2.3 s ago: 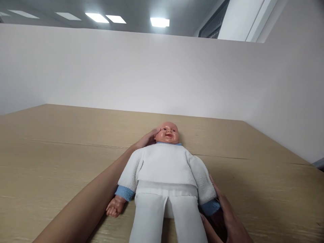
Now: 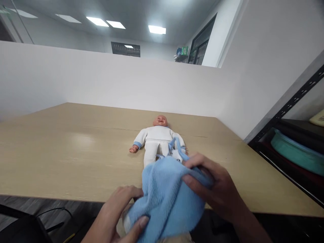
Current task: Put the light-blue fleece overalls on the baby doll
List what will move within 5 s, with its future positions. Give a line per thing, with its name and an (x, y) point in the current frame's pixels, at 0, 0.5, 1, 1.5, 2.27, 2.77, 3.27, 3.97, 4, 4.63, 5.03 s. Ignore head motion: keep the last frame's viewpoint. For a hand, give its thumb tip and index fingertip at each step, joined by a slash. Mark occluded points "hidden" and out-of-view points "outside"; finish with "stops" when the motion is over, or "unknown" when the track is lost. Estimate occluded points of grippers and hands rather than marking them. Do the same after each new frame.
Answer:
light-blue fleece overalls: (167, 196) (166, 137) (165, 137) (162, 127) (161, 134) (163, 132) (161, 134) (166, 127) (166, 128) (160, 171) (159, 172)
left hand: (142, 206)/(144, 195) (161, 119)/(162, 112) (174, 111)/(172, 108) (163, 116)/(163, 115) (165, 114)/(164, 115) (160, 117)/(164, 115) (160, 118)/(163, 119) (157, 128)/(158, 128) (158, 130)/(158, 130) (155, 166)/(153, 159) (152, 165)/(152, 160)
right hand: (185, 177)/(186, 175) (174, 115)/(177, 113) (170, 132)/(169, 128) (177, 121)/(178, 120) (171, 141)/(161, 132) (176, 144)/(165, 138) (175, 144)/(161, 137) (176, 132)/(165, 129) (176, 131)/(165, 129) (164, 169)/(159, 156) (161, 171)/(156, 168)

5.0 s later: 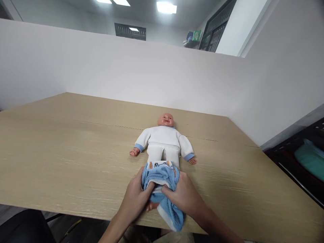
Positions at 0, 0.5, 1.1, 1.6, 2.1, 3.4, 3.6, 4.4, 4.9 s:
light-blue fleece overalls: (163, 187) (161, 190) (160, 195) (159, 169) (161, 170) (170, 175) (171, 176) (175, 172) (175, 170)
left hand: (155, 177)/(156, 169) (152, 186)/(149, 170) (150, 194)/(149, 183) (146, 170)/(147, 158) (148, 171)/(148, 154) (167, 170)/(173, 166) (172, 166)/(177, 167) (167, 177)/(178, 173) unknown
right hand: (166, 186)/(160, 182) (161, 188)/(165, 190) (158, 193)/(153, 183) (162, 177)/(162, 171) (169, 181)/(165, 154) (185, 160)/(177, 156) (185, 180)/(174, 173) (190, 163)/(180, 162) (197, 178)/(189, 181)

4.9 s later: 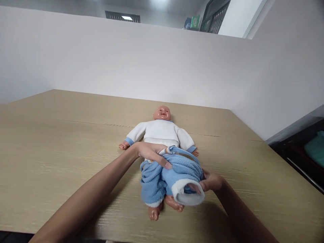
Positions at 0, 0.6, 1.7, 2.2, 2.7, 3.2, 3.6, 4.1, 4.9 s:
light-blue fleece overalls: (172, 175) (169, 172) (170, 195) (168, 181) (166, 184) (161, 172) (160, 165) (159, 163) (157, 161)
right hand: (199, 187)/(189, 187) (182, 168)/(179, 157) (184, 206)/(186, 188) (180, 186)/(183, 171) (181, 187)/(180, 169) (176, 157)/(173, 154) (174, 144)/(175, 146) (175, 147)/(171, 149) (178, 139)/(173, 138)

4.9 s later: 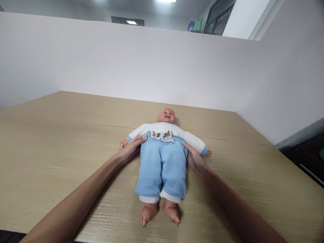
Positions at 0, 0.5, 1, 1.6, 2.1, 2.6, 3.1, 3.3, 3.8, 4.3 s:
right hand: (183, 142)/(178, 140) (184, 144)/(177, 143) (182, 144)/(180, 145) (180, 147)/(181, 152) (185, 140)/(183, 137) (184, 149)/(184, 152) (183, 145)/(179, 141) (184, 144)/(180, 140) (184, 144)/(181, 139) (184, 138)/(183, 141)

